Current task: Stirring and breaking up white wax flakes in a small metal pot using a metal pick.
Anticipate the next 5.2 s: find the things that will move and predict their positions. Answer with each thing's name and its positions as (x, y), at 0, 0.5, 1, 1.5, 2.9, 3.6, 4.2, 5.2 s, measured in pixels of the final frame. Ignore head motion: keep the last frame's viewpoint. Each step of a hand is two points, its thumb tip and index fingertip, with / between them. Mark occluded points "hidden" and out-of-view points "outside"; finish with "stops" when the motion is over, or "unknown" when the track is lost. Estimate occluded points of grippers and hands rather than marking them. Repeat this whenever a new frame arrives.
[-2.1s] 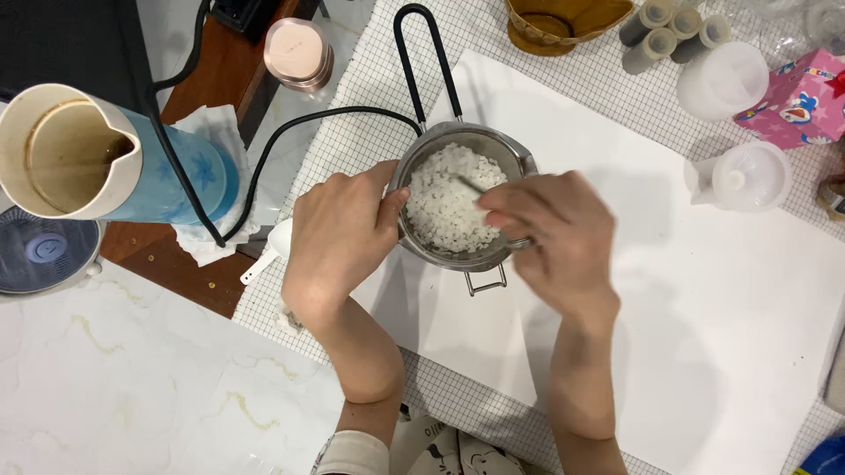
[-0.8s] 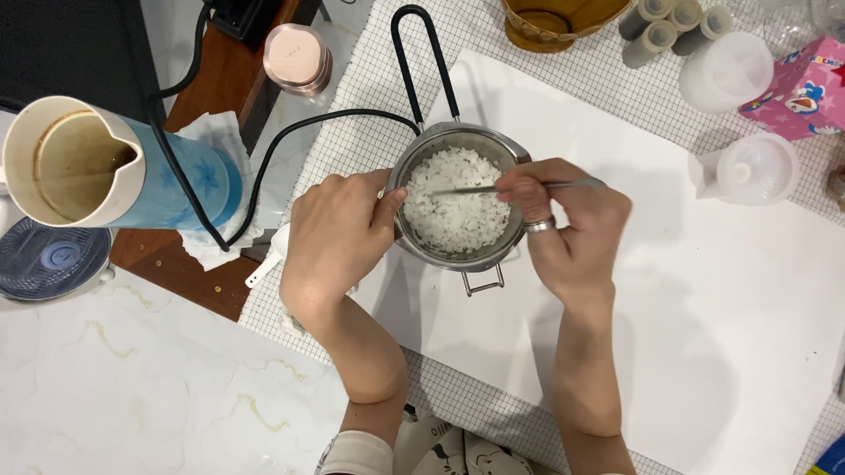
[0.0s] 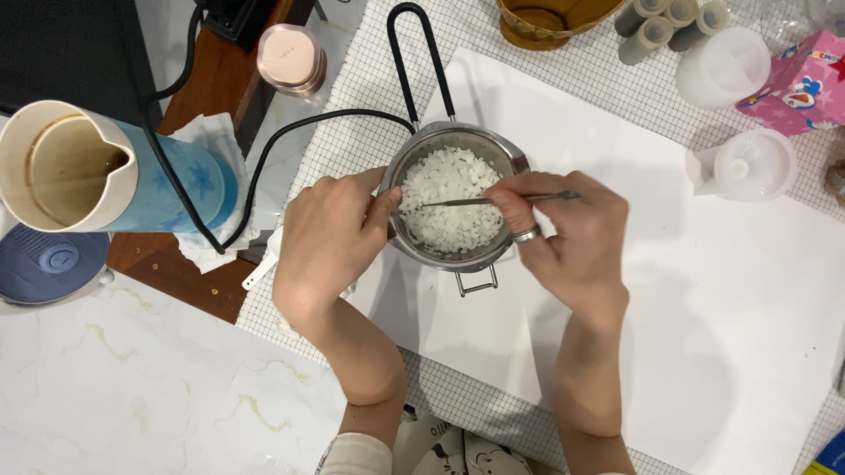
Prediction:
thin metal pick: (502, 199) (539, 195) (545, 251) (550, 193) (526, 194) (498, 223) (504, 197) (548, 204)
left hand: (392, 195)/(384, 218) (394, 198)/(385, 217) (392, 200)/(389, 195) (387, 189)/(383, 195) (386, 201)/(387, 189) (385, 201)/(386, 184) (387, 197)/(388, 177) (385, 200)/(385, 188)
right hand: (494, 190)/(501, 203) (527, 179)/(533, 203) (531, 248)/(521, 257) (552, 186)/(538, 191) (526, 188)/(517, 193) (488, 220)/(487, 226) (491, 193)/(500, 204) (545, 187)/(540, 202)

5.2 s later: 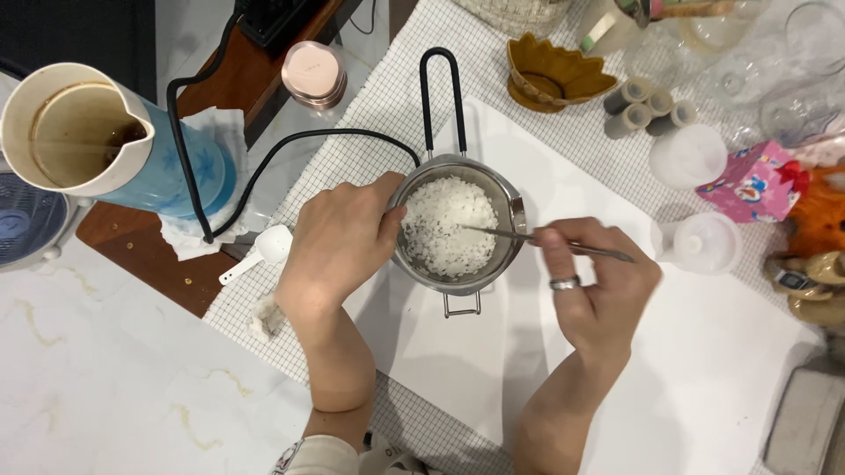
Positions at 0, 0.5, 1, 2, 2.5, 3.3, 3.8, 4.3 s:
thin metal pick: (547, 241) (554, 254) (547, 226) (555, 233) (544, 251) (535, 232) (521, 275) (539, 219)
left hand: (395, 215)/(395, 205) (398, 217)/(388, 218) (398, 219)/(393, 216) (397, 221)/(401, 198) (396, 222)/(395, 201) (394, 214)/(396, 187) (410, 210)/(408, 180) (401, 214)/(404, 186)
right hand: (546, 226)/(539, 239) (547, 236)/(532, 253) (548, 215)/(535, 228) (551, 221)/(544, 232) (524, 238)/(533, 251) (524, 225)/(516, 227) (503, 268)/(501, 278) (527, 211)/(518, 214)

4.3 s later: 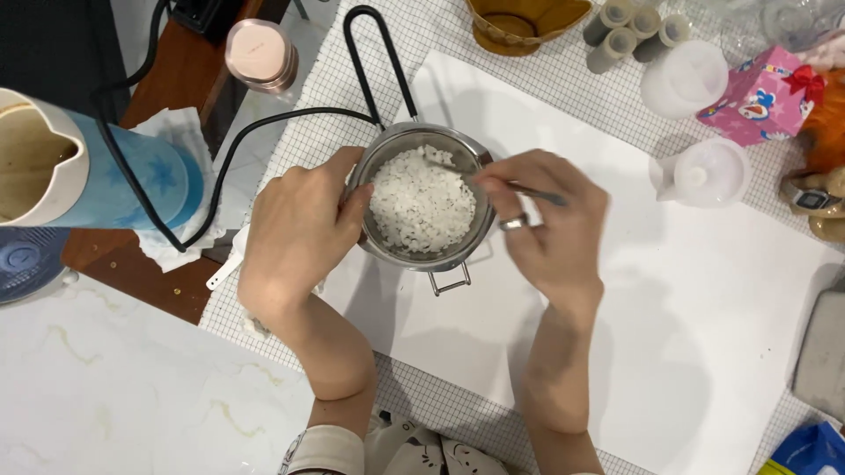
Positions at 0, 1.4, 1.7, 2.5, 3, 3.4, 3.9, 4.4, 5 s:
thin metal pick: (499, 182) (519, 230) (492, 203) (560, 216) (567, 217) (567, 215) (560, 213) (513, 202) (528, 204)
left hand: (360, 197)/(361, 165) (363, 196)/(357, 186) (363, 195)/(360, 180) (454, 322)/(452, 184) (447, 280)/(455, 186) (438, 267)/(419, 223) (438, 260)/(418, 227) (441, 283)/(418, 229) (409, 202)/(403, 229)
right hand: (484, 175)/(477, 180) (500, 224)/(495, 237) (481, 196)/(481, 203) (563, 199)/(546, 218) (568, 196)/(553, 215) (569, 194)/(555, 211) (560, 193)/(548, 211) (509, 189)/(507, 200) (538, 191)/(525, 207)

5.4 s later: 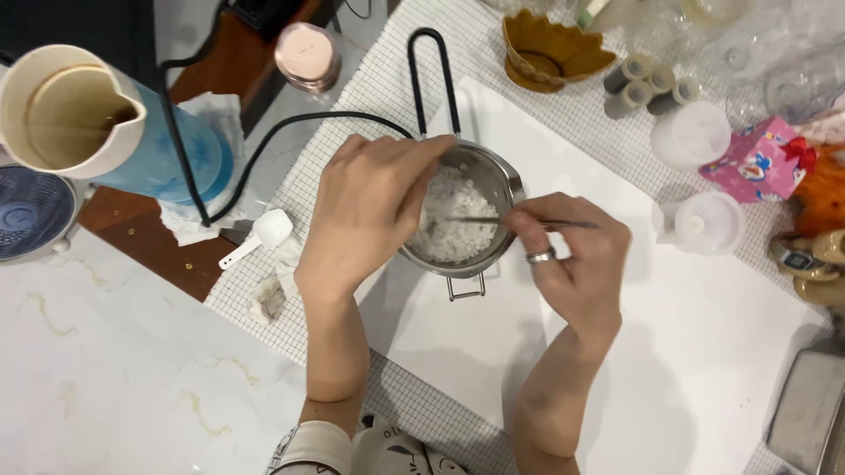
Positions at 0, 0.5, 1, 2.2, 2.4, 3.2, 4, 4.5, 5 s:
thin metal pick: (522, 220) (524, 211) (535, 209) (530, 219) (509, 235) (509, 243) (479, 243) (527, 208) (519, 221)
small metal pot with black handle: (456, 208) (448, 201) (446, 203) (439, 198) (444, 199) (460, 187) (453, 193) (452, 196) (452, 203)
left hand: (423, 169)/(451, 145) (393, 187)/(400, 168) (387, 182)/(395, 168) (388, 179)/(395, 163) (392, 179)/(397, 161) (405, 168)/(407, 145) (390, 192)/(389, 165) (394, 194)/(393, 167) (392, 191)/(398, 186)
right hand: (521, 210)/(512, 220) (514, 200)/(511, 211) (531, 201)/(521, 208) (538, 201)/(537, 218) (489, 231)/(486, 237) (498, 236)/(492, 247) (474, 237)/(467, 250) (527, 202)/(508, 212) (515, 208)/(510, 231)

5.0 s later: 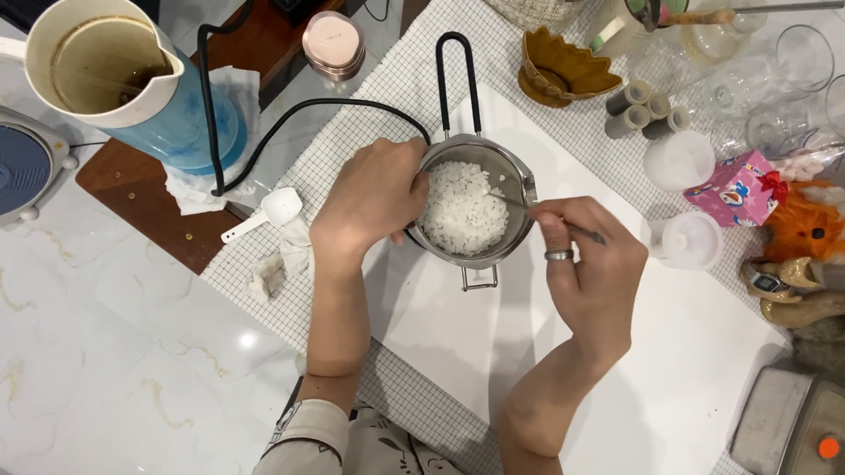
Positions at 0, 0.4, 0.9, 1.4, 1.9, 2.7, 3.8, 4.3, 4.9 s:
thin metal pick: (547, 216) (556, 237) (539, 210) (533, 265) (525, 207) (531, 192) (537, 192) (574, 207) (502, 210)
left hand: (417, 182)/(421, 178) (415, 182)/(422, 172) (408, 185)/(416, 170) (421, 184)/(423, 160) (417, 188)/(421, 157) (407, 182)/(411, 152) (410, 180)/(412, 153) (406, 180)/(406, 157) (402, 178)/(405, 157)
right hand: (546, 203)/(535, 226) (549, 220)/(541, 245) (538, 204)/(527, 212) (525, 270)/(511, 269) (519, 197)/(503, 208) (515, 180)/(499, 186) (514, 181)/(507, 191) (534, 193)/(529, 202) (479, 204)/(477, 212)

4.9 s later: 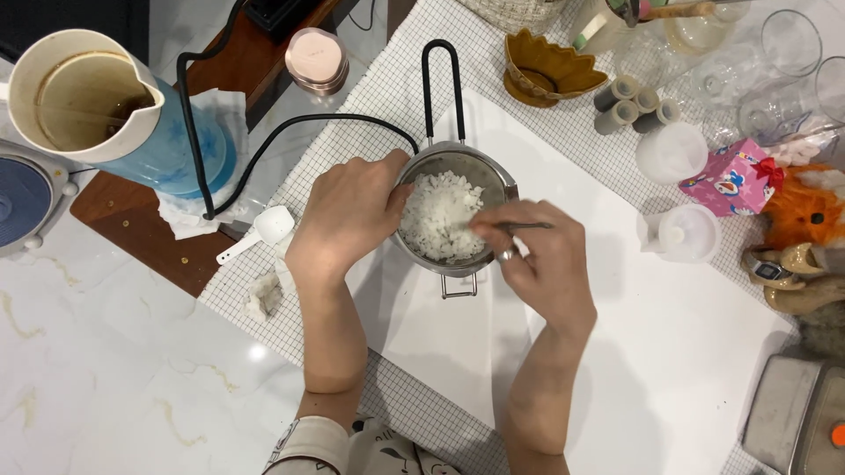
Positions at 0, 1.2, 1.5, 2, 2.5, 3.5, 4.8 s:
thin metal pick: (499, 226) (493, 220) (475, 220) (488, 221) (485, 217) (470, 227) (491, 227)
small metal pot with black handle: (453, 210) (458, 208) (458, 206) (456, 202) (450, 202) (449, 205) (453, 192)
left hand: (398, 196)/(400, 174) (404, 177)/(404, 181) (408, 176)/(407, 184) (409, 150)/(401, 105) (399, 168)/(393, 144) (392, 191)/(393, 167) (391, 175)/(384, 141)
right hand: (475, 221)/(475, 229) (470, 210)/(476, 215) (450, 212)/(455, 220) (469, 208)/(469, 212) (464, 204)/(461, 206) (456, 225)/(450, 228) (466, 215)/(469, 218)

